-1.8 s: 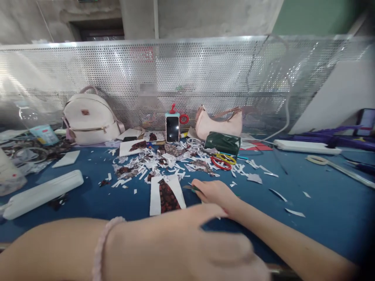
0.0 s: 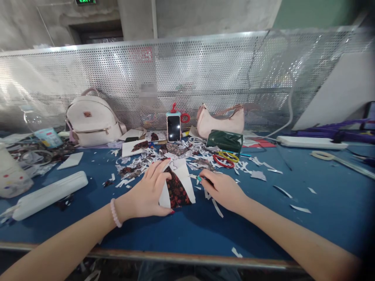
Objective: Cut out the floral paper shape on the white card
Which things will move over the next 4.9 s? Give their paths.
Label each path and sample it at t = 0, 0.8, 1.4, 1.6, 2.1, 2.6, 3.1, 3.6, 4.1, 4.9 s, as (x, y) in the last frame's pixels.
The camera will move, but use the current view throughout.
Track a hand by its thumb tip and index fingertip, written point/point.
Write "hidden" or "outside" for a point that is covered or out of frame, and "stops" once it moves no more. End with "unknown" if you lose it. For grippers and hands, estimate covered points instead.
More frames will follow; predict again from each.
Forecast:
white card with floral dress shape: (177, 186) (179, 189) (175, 209) (172, 216) (165, 220) (165, 212) (168, 216) stops
green craft knife: (203, 180) (208, 179) (207, 185) (206, 183) (196, 192) (195, 198) (224, 178) (218, 171) (222, 167) (218, 169)
left hand: (171, 209)/(170, 181) (173, 215)/(177, 180) (164, 241)/(180, 178) (157, 244)/(180, 185) (151, 222)/(172, 183) (159, 202)/(173, 187) (166, 203)/(181, 195) stops
right hand: (201, 178)/(201, 181) (204, 177)/(204, 182) (203, 183)/(205, 190) (202, 185)/(202, 183) (196, 194)/(195, 196) (195, 196)/(193, 200) (194, 198)/(195, 199) (191, 194)/(196, 199) (198, 194)/(203, 199) (193, 193)/(197, 199)

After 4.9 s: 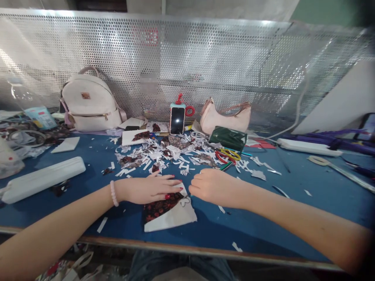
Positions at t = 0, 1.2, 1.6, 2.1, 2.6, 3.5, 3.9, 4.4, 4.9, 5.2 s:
white card with floral dress shape: (168, 208) (169, 209) (169, 209) (168, 209) (170, 210) (169, 222) (170, 215) (171, 198) (170, 172) (169, 169)
green craft knife: (225, 166) (226, 167) (225, 167) (243, 164) (195, 192) (195, 203) (195, 194) (207, 178) (202, 178) (200, 177)
right hand: (197, 189)/(201, 195) (196, 188)/(200, 194) (196, 190)/(202, 195) (205, 183)/(207, 186) (190, 199)/(193, 197) (185, 214)/(181, 189) (192, 195)/(187, 193) (203, 179)/(196, 173) (202, 177)/(192, 173) (203, 177)/(192, 171)

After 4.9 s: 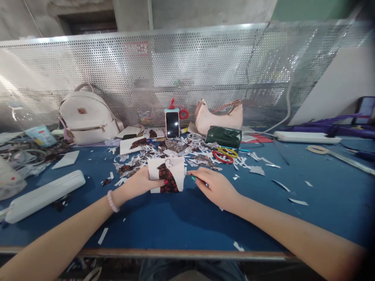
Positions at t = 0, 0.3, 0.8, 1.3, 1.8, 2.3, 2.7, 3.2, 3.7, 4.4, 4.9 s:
white card with floral dress shape: (166, 176) (165, 173) (167, 173) (166, 172) (166, 172) (167, 172) (166, 172) (166, 172) (168, 174) (171, 177) (176, 180)
left hand: (166, 181)/(168, 171) (168, 175)/(168, 168) (168, 176)/(166, 171) (167, 175)/(165, 170) (168, 175)/(167, 167) (167, 175)/(166, 169) (167, 175)/(165, 168) (168, 176)/(165, 171) (170, 177)/(170, 167) (172, 180)/(174, 172) (176, 187)/(179, 172)
right hand: (198, 177)/(188, 175) (198, 177)/(188, 172) (200, 173)/(190, 168) (201, 173)/(192, 168) (202, 172)/(192, 168) (201, 173)/(192, 169) (201, 173)/(191, 169) (201, 175)/(190, 170) (199, 181)/(188, 173) (200, 181)/(189, 175) (200, 180)/(197, 179)

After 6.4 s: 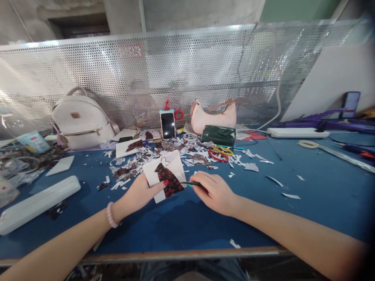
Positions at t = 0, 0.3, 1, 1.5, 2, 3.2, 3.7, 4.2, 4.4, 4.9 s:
white card with floral dress shape: (165, 176) (164, 175) (164, 175) (162, 170) hidden (166, 213) stops
green craft knife: (195, 184) (194, 184) (189, 192) (186, 206) (197, 172) (208, 172) stops
left hand: (166, 180)/(168, 167) (165, 179)/(167, 166) (165, 178)/(166, 168) (159, 170)/(154, 154) unknown
right hand: (195, 183)/(189, 184) (194, 184)/(190, 185) (190, 191)/(185, 192) (188, 206)/(183, 206) (199, 174)/(194, 174) (194, 150)/(196, 152) (181, 146)/(182, 146) (173, 147)/(172, 149) (176, 139)/(174, 139) (170, 138)/(168, 138)

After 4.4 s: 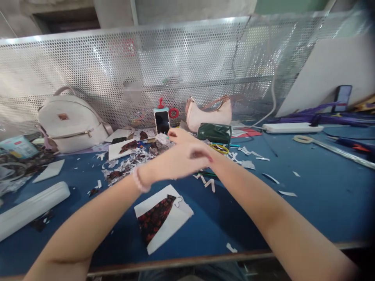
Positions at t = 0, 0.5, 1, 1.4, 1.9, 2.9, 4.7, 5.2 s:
red and yellow scissors: (219, 148) (219, 148) (219, 148) (219, 148) (219, 148) (219, 148) (216, 153) (217, 139)
small patterned paper scrap: hidden hidden (169, 143) (169, 143) (171, 142) (169, 141) (148, 134) (149, 135)
left hand: (185, 161)/(189, 160) (168, 142)/(168, 138) (150, 131)/(151, 131) (143, 137)/(141, 136) (150, 144)/(152, 134) (166, 146)/(169, 144) (147, 139)/(142, 128) (153, 140)/(151, 129)
right hand: (170, 138)/(169, 139) (163, 138)/(162, 139) (181, 147)/(179, 145) (181, 140)/(177, 141) (178, 139)/(174, 139) (173, 139)/(171, 140) (209, 151)/(212, 150) (207, 142)/(214, 142)

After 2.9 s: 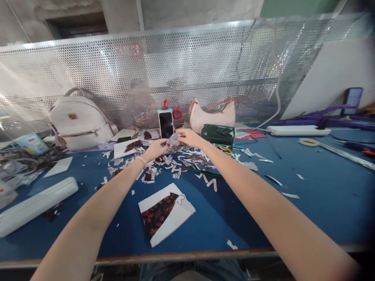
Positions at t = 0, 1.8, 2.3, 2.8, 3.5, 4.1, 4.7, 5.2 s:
red and yellow scissors: (224, 149) (219, 154) (220, 140) (211, 141) (193, 145) (191, 144) hidden hidden
small patterned paper scrap: (173, 141) (152, 134) (154, 135) (158, 134) (164, 140) (166, 140) (166, 145) (167, 144)
left hand: (170, 145)/(173, 144) (151, 139)/(146, 128) (157, 139)/(155, 129) (162, 141)/(162, 126) (167, 146)/(170, 130) (169, 144)/(171, 137) (169, 141)/(168, 148) (171, 140)/(169, 148)
right hand: (176, 139)/(174, 140) (212, 152)/(215, 151) (210, 143)/(217, 143) unknown

